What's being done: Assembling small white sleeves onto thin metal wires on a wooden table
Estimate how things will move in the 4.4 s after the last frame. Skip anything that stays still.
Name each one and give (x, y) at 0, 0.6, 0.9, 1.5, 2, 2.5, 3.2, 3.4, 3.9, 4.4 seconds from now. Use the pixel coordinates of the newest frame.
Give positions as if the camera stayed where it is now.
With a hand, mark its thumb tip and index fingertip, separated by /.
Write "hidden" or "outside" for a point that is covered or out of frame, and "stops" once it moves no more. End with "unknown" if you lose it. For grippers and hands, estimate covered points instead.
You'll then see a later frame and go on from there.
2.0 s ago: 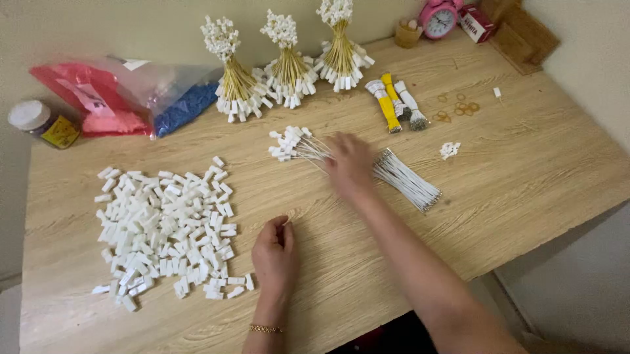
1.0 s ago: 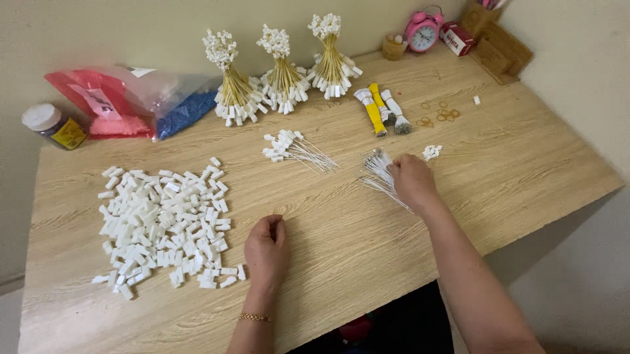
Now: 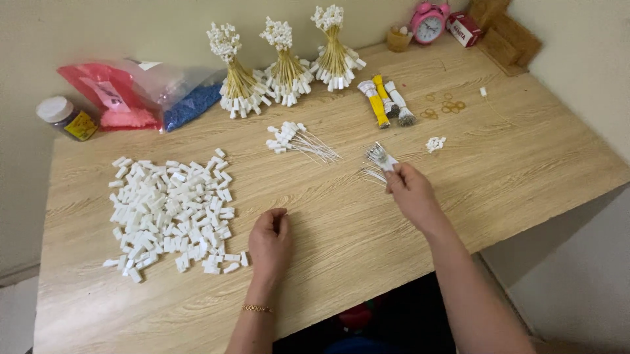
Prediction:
handful of thin white wires: (383, 159) (326, 224) (327, 221) (314, 211) (308, 201) (313, 205) (321, 201) (323, 199) (322, 206) (315, 209)
small white sleeve: hidden hidden hidden (284, 229) (293, 211) (298, 212) (300, 214) (294, 215) (296, 215) (299, 217)
left hand: (285, 220)/(285, 213) (302, 221)/(305, 200) (258, 262)/(241, 248) (282, 236)/(278, 230) (292, 218)/(293, 208) (300, 217)/(301, 217) (292, 219)/(295, 217) (285, 218)/(288, 214) (292, 220)/(293, 210) (291, 219)/(293, 210)
right hand: (389, 174)/(386, 180) (328, 230)/(321, 230) (325, 229)/(327, 229) (312, 218)/(312, 221) (301, 207)/(305, 215) (307, 212)/(311, 222) (315, 211)/(317, 218) (315, 207)/(321, 218) (313, 216)/(320, 222) (310, 216)/(313, 213)

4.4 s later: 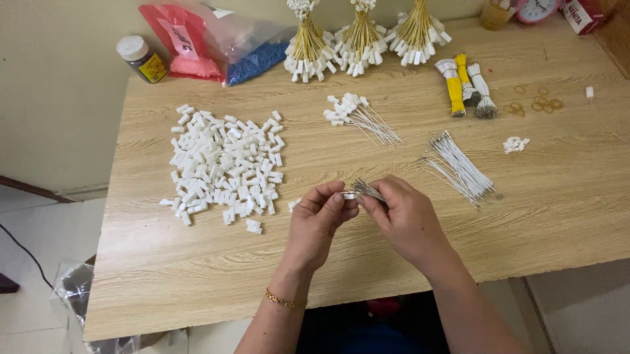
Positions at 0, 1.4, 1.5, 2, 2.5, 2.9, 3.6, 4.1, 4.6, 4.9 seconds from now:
handful of thin white wires: (368, 191) (412, 172) (397, 180) (375, 193) (373, 198) (372, 201) (376, 203) (379, 200) (374, 199) (373, 196)
left hand: (339, 196)/(343, 187) (328, 202)/(323, 188) (315, 211)/(310, 194) (334, 206)/(335, 189) (344, 200)/(347, 198) (346, 199)/(349, 197) (336, 198)/(339, 189) (339, 203)/(339, 186) stops
right hand: (362, 197)/(365, 194) (403, 171)/(402, 188) (388, 184)/(391, 198) (362, 198)/(369, 213) (359, 202)/(363, 206) (360, 208)/(364, 212) (359, 206)/(357, 207) (364, 204)/(366, 206) (363, 205)/(365, 208) (365, 202)/(364, 203)

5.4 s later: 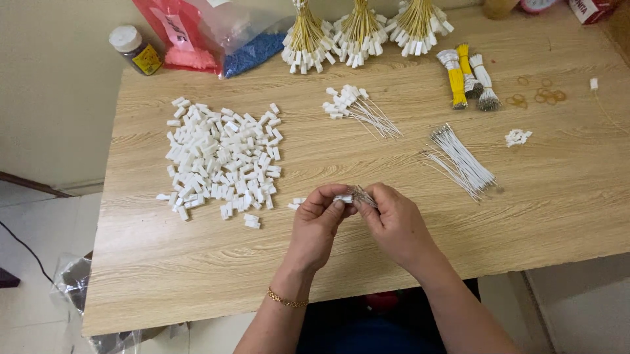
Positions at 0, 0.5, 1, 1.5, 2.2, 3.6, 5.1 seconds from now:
handful of thin white wires: (365, 197) (400, 176) (390, 181) (366, 190) (368, 193) (371, 197) (365, 199)
small white sleeve: (344, 199) (338, 202) (332, 206) stops
small white sleeve: (252, 221) (252, 221) (230, 236) (202, 255) stops
left hand: (342, 202)/(345, 189) (332, 194)/(343, 186) (274, 202)/(267, 198) (320, 198)/(324, 192) (342, 196)/(343, 199) (334, 201)/(334, 188) (332, 197)/(332, 188)
right hand: (358, 198)/(361, 203) (397, 168)/(391, 176) (374, 180)/(378, 189) (354, 191)/(359, 208) (354, 197)/(359, 201) (360, 201)/(363, 197) (355, 206)/(360, 201)

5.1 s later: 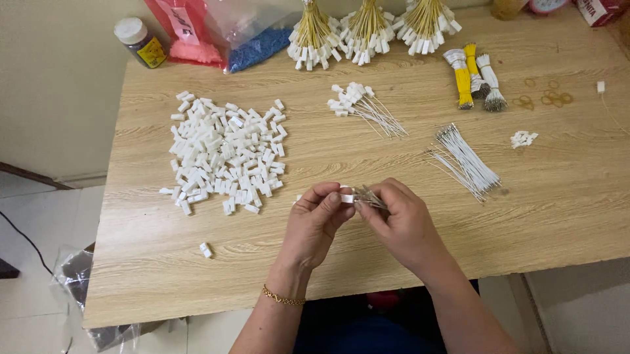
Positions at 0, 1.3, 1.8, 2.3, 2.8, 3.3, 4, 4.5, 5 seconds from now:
handful of thin white wires: (371, 198) (370, 176) (367, 185) (365, 188) (365, 188) (367, 189) (370, 189) (369, 189) (364, 192)
left hand: (336, 195)/(337, 186) (311, 202)/(307, 197) (339, 199)/(334, 187) (338, 193)/(341, 188) (340, 193)/(343, 192) (338, 191)/(341, 190) (339, 197)/(337, 187) (340, 199)/(337, 187) (343, 201)/(343, 188)
right hand: (360, 204)/(365, 200) (362, 181)/(363, 184) (353, 189)/(351, 191) (352, 193)/(352, 195) (354, 194)/(356, 196) (350, 193)/(352, 192) (358, 196)/(361, 194) (358, 194)/(362, 193) (353, 198)/(360, 199)

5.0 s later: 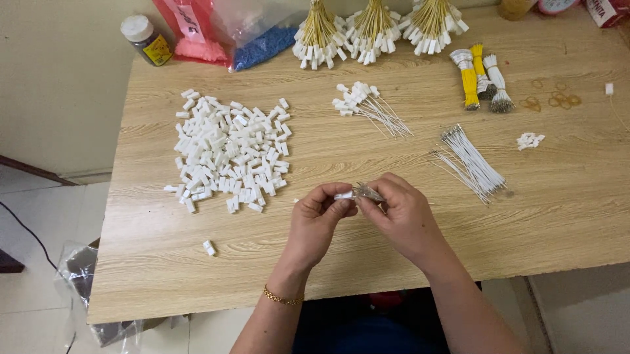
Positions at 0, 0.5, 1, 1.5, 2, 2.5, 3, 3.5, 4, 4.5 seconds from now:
handful of thin white wires: (369, 193) (370, 192) (360, 193) (378, 168) (373, 179) (372, 183) (372, 187) (373, 189) (373, 189) (366, 189)
small white sleeve: (344, 195) (342, 194) (339, 196) (348, 161) stops
left hand: (347, 201)/(348, 188) (347, 199)/(346, 186) (348, 200)/(346, 184) (308, 206)/(311, 196) (327, 191)/(336, 184) (340, 191)/(343, 182) (332, 188)/(334, 178) (333, 192)/(332, 179) (338, 192)/(338, 181) (342, 191)/(342, 179)
right hand: (358, 199)/(365, 200) (366, 199)/(365, 197) (354, 196)/(357, 200) (369, 173)/(368, 177) (362, 182)/(356, 186) (359, 188)/(358, 191) (357, 193)/(360, 198) (360, 195)/(367, 199) (359, 194)/(365, 195) (364, 195)/(363, 192)

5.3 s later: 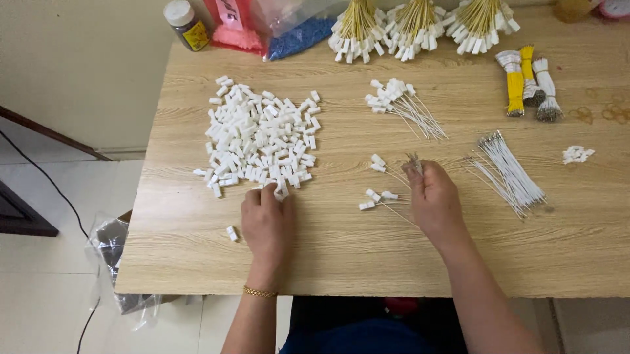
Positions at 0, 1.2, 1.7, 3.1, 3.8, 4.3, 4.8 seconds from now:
handful of thin white wires: (414, 166) (407, 182) (419, 180) (398, 191) (391, 189) stops
small white sleeve: (281, 194) hidden (378, 180) (377, 186) hidden hidden hidden
left hand: (289, 199)/(274, 187) (363, 190)/(364, 176) (381, 187)/(381, 169) (370, 178)/(369, 179) (367, 181)/(362, 179) (366, 180)/(362, 179) (365, 175)/(364, 179)
right hand: (409, 169)/(410, 175) (390, 183)/(393, 193) (405, 184)/(408, 195) (389, 194)/(399, 198) (386, 193)/(389, 196) (391, 195)/(391, 194) (391, 194)/(392, 192)

